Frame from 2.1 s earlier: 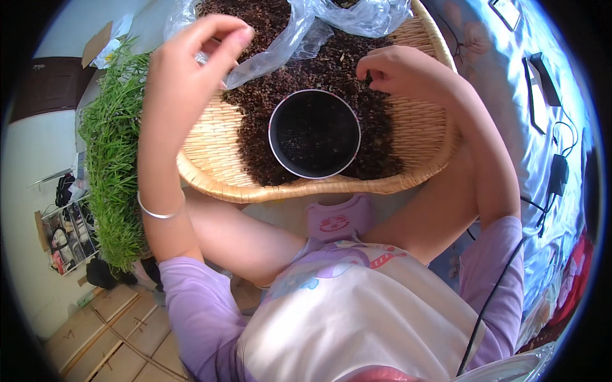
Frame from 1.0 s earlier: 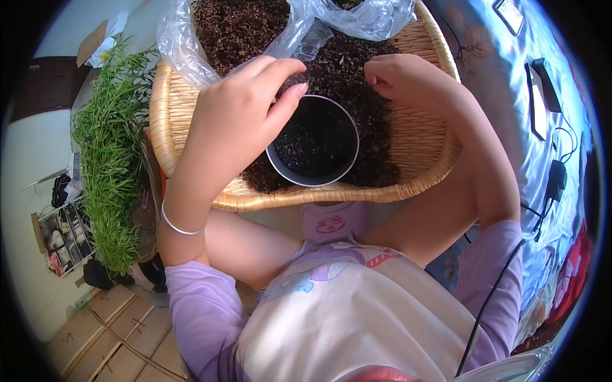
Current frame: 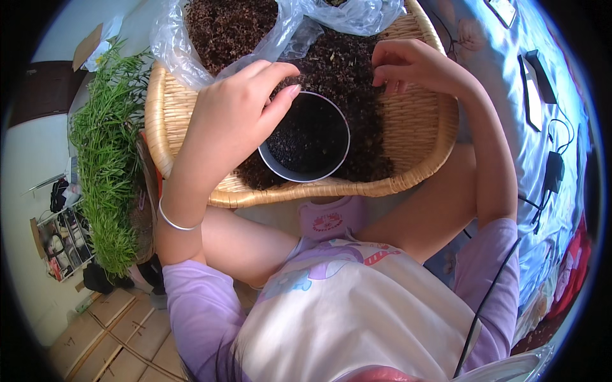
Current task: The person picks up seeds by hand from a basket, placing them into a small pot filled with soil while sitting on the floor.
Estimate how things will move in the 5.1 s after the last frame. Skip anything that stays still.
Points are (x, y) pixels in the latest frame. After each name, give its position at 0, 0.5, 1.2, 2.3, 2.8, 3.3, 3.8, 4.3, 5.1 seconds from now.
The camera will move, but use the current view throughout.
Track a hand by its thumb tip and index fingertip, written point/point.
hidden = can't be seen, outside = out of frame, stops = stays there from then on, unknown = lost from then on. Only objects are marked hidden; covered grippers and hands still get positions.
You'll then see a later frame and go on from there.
small brown seed pod cluster: hidden (372, 72) (360, 78) (330, 103) (333, 106) (328, 111) stops
left hand: (291, 91)/(290, 75) (292, 92)/(291, 75) (330, 115)/(328, 92) (308, 117)/(316, 111) (317, 121)/(320, 107) (315, 119)/(318, 104) (311, 116)/(317, 108) (312, 121)/(315, 109) (308, 117)/(317, 111)
right hand: (379, 71)/(379, 70) (378, 67)/(357, 60) (371, 74)/(361, 73) (342, 99)/(330, 96) (345, 101)/(333, 99) (342, 106)/(333, 106) stops

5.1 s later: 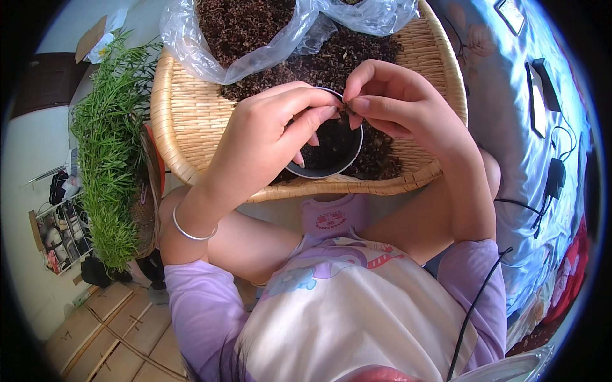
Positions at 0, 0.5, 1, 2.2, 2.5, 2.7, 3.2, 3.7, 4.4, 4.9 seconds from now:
right hand: (360, 104)/(350, 104) (359, 103)/(350, 103) (355, 100)/(348, 97) (352, 110)/(349, 97) (352, 108)/(350, 96) (353, 107)/(351, 96) (352, 110)/(350, 97) (351, 113)/(350, 100) (353, 105)/(354, 94) (348, 107)/(349, 94)

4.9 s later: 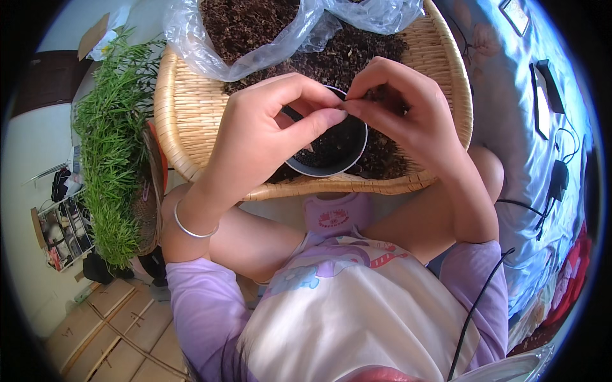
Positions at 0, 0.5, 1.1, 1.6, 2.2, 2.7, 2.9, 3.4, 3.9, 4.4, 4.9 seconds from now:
small brown seed pod cluster: (342, 107) (349, 102) (358, 94) (338, 103) (328, 103) (333, 103) (328, 98) (320, 97) (326, 115) (341, 111) (342, 93)
left hand: (330, 119)/(332, 104) (331, 108)/(331, 102) (233, 20)/(238, 4) (319, 118)/(322, 105) (311, 113)/(317, 110) (311, 113)/(317, 110) (310, 109)/(316, 110) (306, 108)/(310, 106) (316, 110)/(323, 118) (297, 96)/(313, 107) (231, 6)/outside
right hand: (354, 105)/(355, 92) (364, 87)/(360, 80) (381, 99)/(345, 86) (355, 106)/(325, 95) (346, 100)/(315, 91) (353, 107)/(317, 86) (352, 104)/(318, 87) (340, 107)/(327, 101) (332, 120)/(332, 109) (359, 108)/(324, 101) (357, 92)/(315, 85)

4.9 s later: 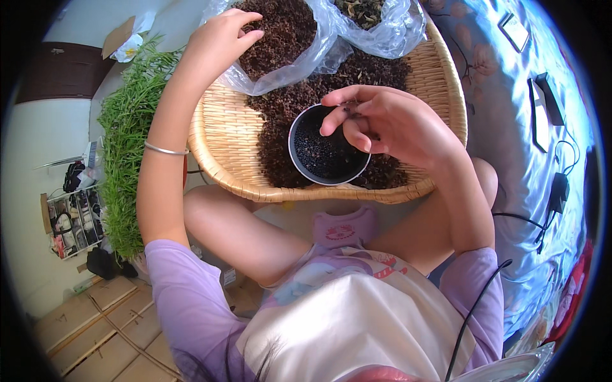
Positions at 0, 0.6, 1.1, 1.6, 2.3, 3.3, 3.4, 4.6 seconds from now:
small brown seed pod cluster: (351, 110) (359, 121) (349, 102) (349, 103) (349, 105) (342, 109) stops
left hand: (262, 28)/(261, 17) (344, 114)/(349, 106) (328, 100)/(330, 95) (328, 100)/(330, 95) (327, 101)/(331, 97) (323, 105)/(325, 102) stops
right hand: (363, 109)/(330, 103) (370, 133)/(326, 111) (353, 118)/(348, 132) (357, 111)/(344, 124) (360, 115)/(344, 120) (359, 111)/(342, 110) (358, 111)/(342, 111) (355, 116)/(347, 111)

